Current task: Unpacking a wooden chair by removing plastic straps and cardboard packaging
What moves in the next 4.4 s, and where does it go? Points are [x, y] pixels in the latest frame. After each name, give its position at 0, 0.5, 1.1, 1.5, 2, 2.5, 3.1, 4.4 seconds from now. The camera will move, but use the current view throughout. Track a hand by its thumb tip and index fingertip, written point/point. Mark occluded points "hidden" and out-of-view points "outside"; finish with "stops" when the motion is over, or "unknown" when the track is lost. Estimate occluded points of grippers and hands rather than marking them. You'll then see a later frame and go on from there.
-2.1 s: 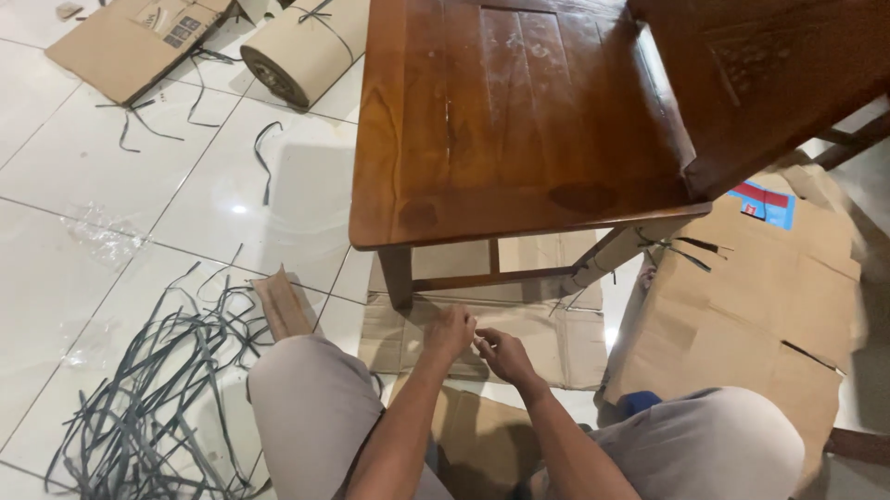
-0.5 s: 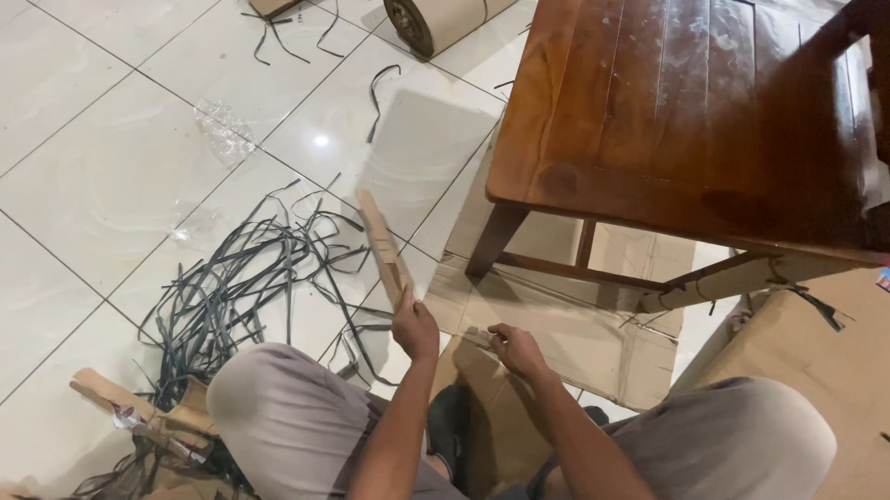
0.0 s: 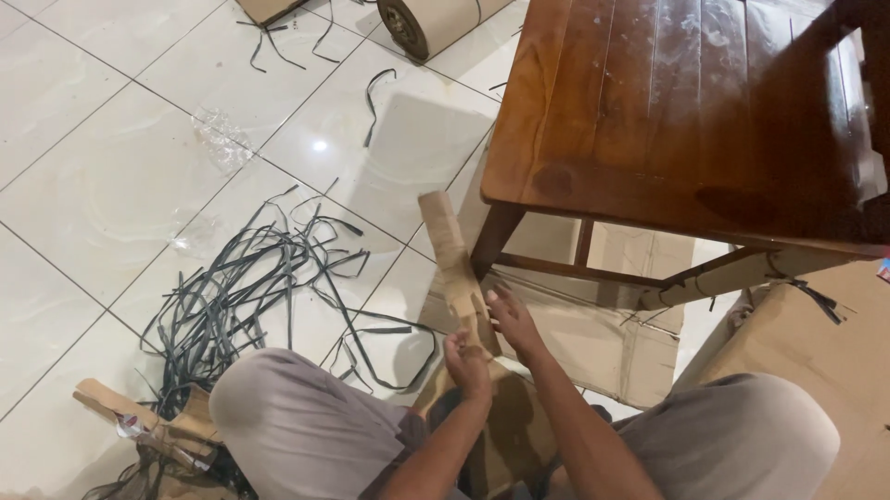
folded brown cardboard strip: [459, 275] [503, 334] [557, 362] [586, 371] [575, 358] [599, 285] [591, 256] [591, 255]
left hand: [474, 347]/[465, 329] [532, 403]/[531, 388] [553, 373]/[542, 358] [565, 369]/[561, 355] [553, 337]/[563, 323] [568, 282]/[581, 269] [561, 255]/[567, 239] [562, 277]/[567, 241]
right hand: [490, 290]/[497, 286] [501, 327]/[505, 311] [551, 353]/[545, 342] [585, 342]/[579, 345] [585, 346]/[591, 350] [604, 294]/[586, 303] [612, 261]/[592, 269] [608, 245]/[580, 278]

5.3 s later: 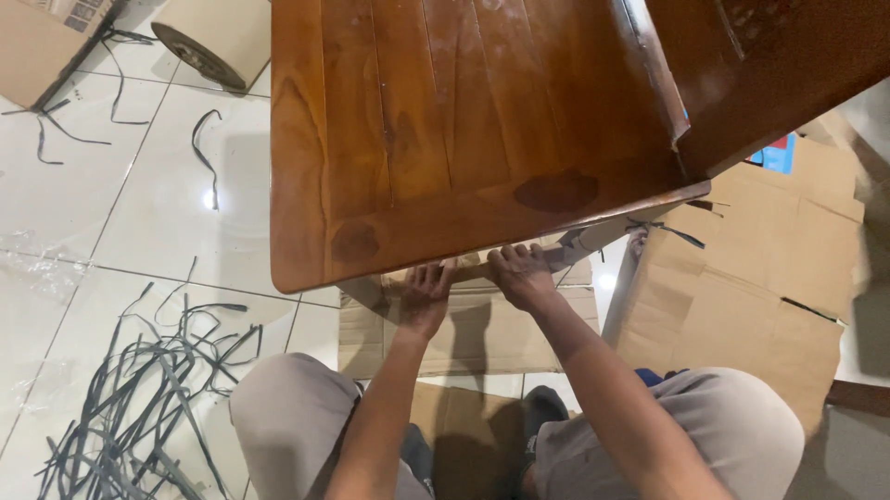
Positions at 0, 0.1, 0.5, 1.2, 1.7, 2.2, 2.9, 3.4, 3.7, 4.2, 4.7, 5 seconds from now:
left hand: [451, 279]/[453, 260] [433, 277]/[433, 259] [454, 279]/[448, 257] [446, 288]/[442, 275] [452, 288]/[455, 266] [456, 276]/[455, 271] [454, 285]/[451, 262] [460, 296]/[453, 259] [463, 295]/[456, 260] [452, 287]/[452, 266] stops
right hand: [493, 279]/[497, 263] [492, 280]/[497, 262] [491, 277]/[497, 261] [492, 277]/[500, 265] [493, 276]/[498, 260] [494, 279]/[499, 263] [496, 288]/[491, 251] [486, 290]/[486, 251] [476, 300]/[482, 266] [476, 341]/[473, 318] [476, 356]/[473, 331] [474, 354]/[475, 333]

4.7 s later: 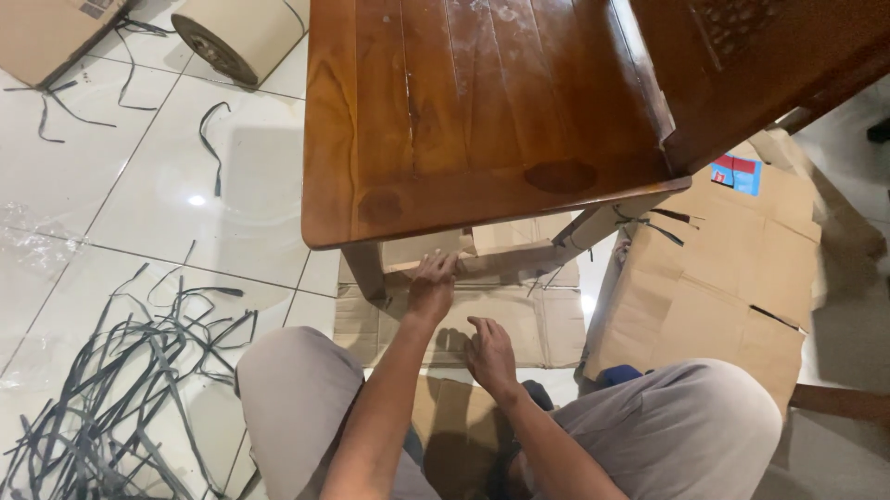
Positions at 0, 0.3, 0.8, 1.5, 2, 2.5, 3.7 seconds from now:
black plastic strap: hidden hidden [352, 372] [352, 372] [352, 372] [352, 372] [373, 325]
left hand: [453, 278]/[456, 256] [449, 281]/[453, 256] [411, 302]/[407, 290] [340, 358]/[328, 350] [296, 357]/[282, 350] [273, 345]/[256, 329] [381, 319]/[375, 316]
right hand: [469, 342]/[468, 318] [467, 342]/[469, 321] [440, 353]/[439, 338] [398, 386]/[400, 351] [390, 403]/[390, 353] [387, 399]/[386, 352] [401, 306]/[400, 305]

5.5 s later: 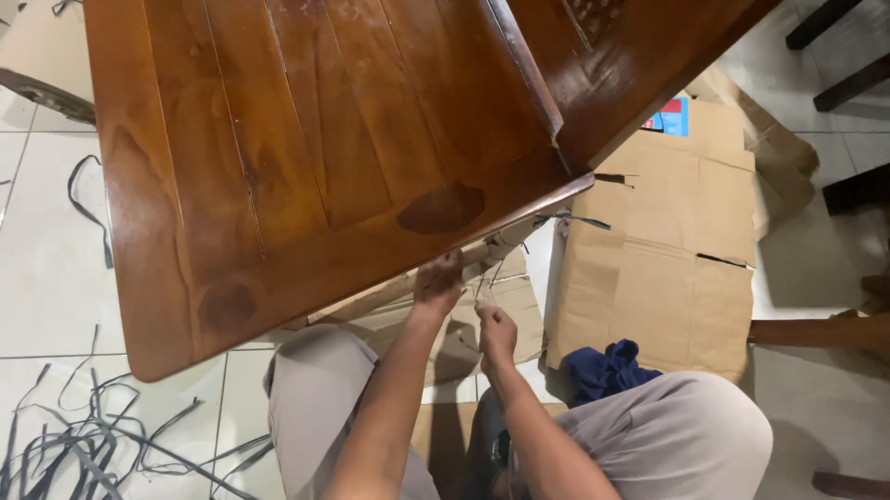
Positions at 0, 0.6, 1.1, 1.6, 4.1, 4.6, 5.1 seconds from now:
folded brown cardboard strip: [403, 287] [395, 310] stops
left hand: [447, 263]/[449, 252] [439, 278]/[444, 276] [472, 284]/[464, 269] [473, 264]/[468, 255] [447, 258]/[461, 252] [472, 267]/[479, 266] [484, 273]/[479, 262]
right hand: [480, 305]/[479, 314] [484, 267]/[482, 269] [477, 254]/[478, 262] [479, 270]/[482, 275] [486, 281]/[482, 278] [491, 282]/[486, 276] [490, 277]/[499, 275]

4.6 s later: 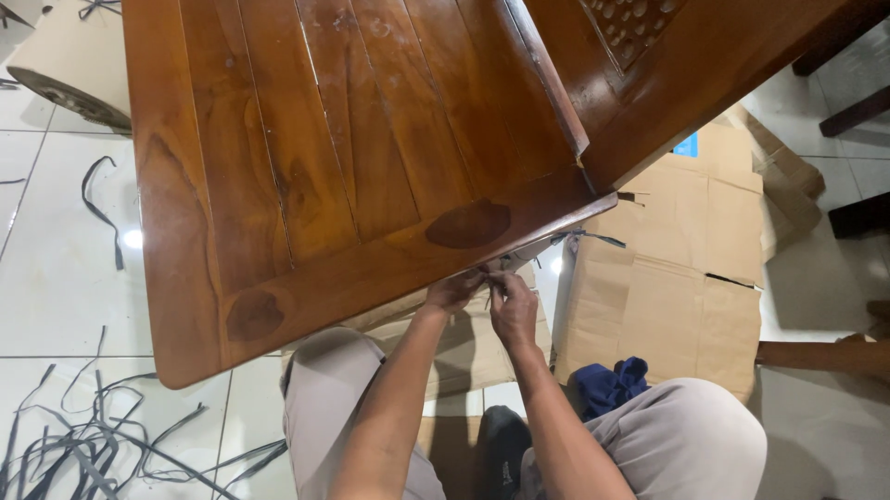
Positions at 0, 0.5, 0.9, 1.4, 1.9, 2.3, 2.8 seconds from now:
left hand: [473, 269]/[480, 268] [485, 275]/[480, 264] [489, 269]/[487, 267] [492, 271]/[494, 268] [469, 277]/[471, 262] [462, 274]/[464, 263] [466, 267]/[464, 260]

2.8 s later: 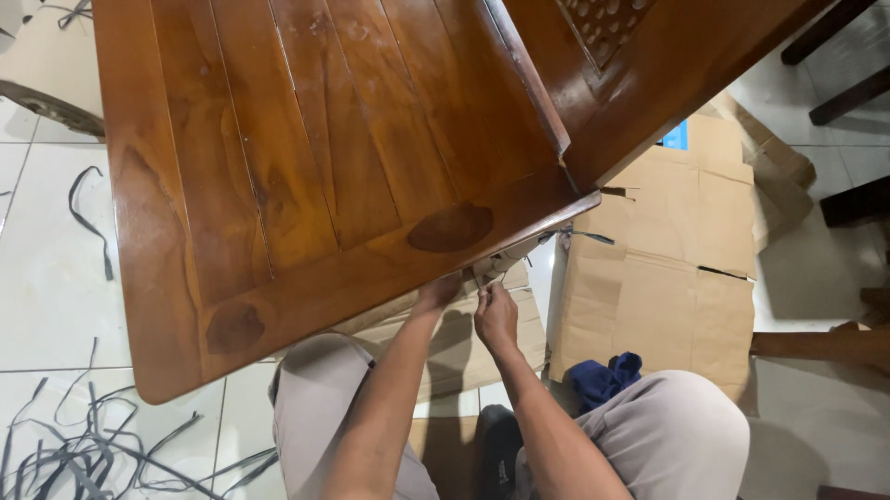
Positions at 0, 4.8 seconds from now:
left hand: [461, 269]/[458, 262] [480, 273]/[472, 275]
right hand: [482, 294]/[481, 296] [478, 280]/[475, 274]

